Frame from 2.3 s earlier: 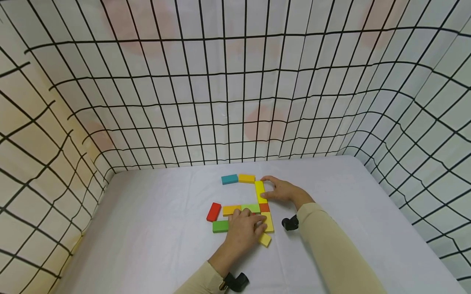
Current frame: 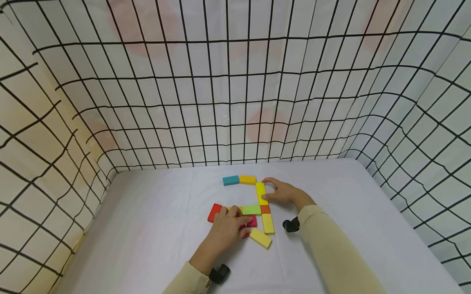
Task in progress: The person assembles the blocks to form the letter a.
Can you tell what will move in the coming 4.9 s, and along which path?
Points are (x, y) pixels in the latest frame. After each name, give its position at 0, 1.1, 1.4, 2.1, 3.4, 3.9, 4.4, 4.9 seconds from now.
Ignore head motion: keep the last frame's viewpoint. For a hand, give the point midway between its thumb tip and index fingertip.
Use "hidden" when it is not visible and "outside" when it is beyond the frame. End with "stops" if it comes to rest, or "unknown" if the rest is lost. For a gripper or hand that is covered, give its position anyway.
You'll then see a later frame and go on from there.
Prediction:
red rectangular block: (215, 212) (215, 212) (215, 212) (217, 216) (218, 225) stops
green rectangular block: (223, 227) (223, 227) (223, 227) (224, 230) (227, 237) stops
small pink square block: (252, 221) (257, 240) stops
left hand: (255, 224) (242, 222) (220, 206) (220, 213) (221, 219) stops

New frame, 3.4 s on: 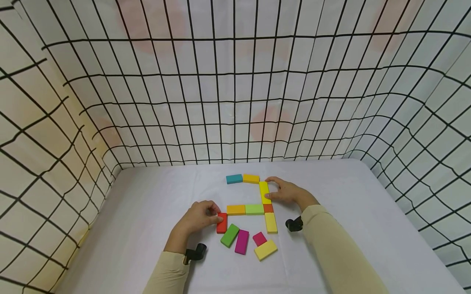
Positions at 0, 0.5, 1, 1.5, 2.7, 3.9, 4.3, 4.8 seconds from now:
left hand: (224, 217) (225, 217) (225, 217) (225, 217) (261, 238) (269, 243) stops

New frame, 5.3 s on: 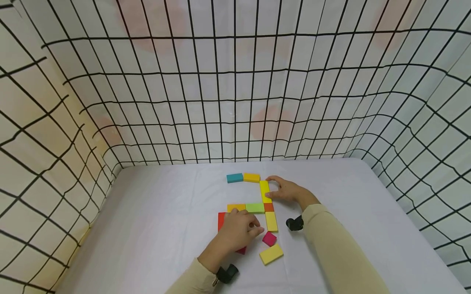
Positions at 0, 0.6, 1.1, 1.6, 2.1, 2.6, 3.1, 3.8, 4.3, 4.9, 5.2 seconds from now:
green rectangular block: (231, 235) (231, 235) (231, 235) (235, 240) stops
magenta rectangular block: (242, 250) (242, 250) (242, 250) (245, 244) (249, 244) stops
left hand: (265, 229) (238, 226) (237, 232) (240, 235) (239, 236) (236, 236) (236, 243) (233, 241) (238, 241) (258, 245) (256, 244)

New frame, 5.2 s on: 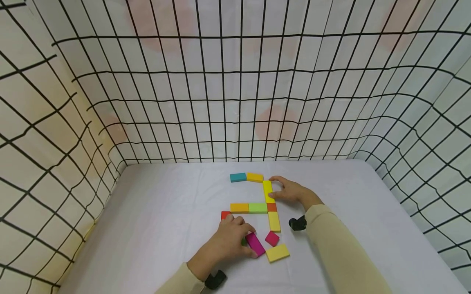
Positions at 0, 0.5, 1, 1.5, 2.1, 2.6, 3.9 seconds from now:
magenta rectangular block: (255, 244) (259, 249) (260, 255) (258, 249) (257, 246) (257, 246) hidden
left hand: (259, 244) (261, 247) (262, 255) (260, 250) (260, 247) (260, 246) (277, 258)

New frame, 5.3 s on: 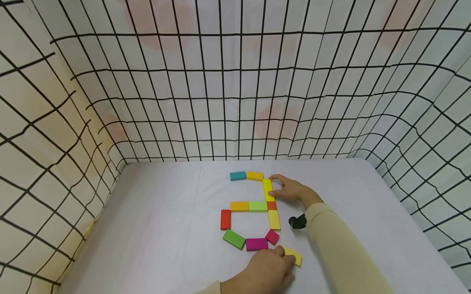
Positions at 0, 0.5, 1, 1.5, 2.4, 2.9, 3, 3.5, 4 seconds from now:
pale yellow rectangular block: (291, 256) (292, 250) (290, 247) stops
left hand: (298, 271) (299, 270) (303, 274) (300, 270) (253, 214) (214, 195) (215, 197) (234, 191) (254, 184)

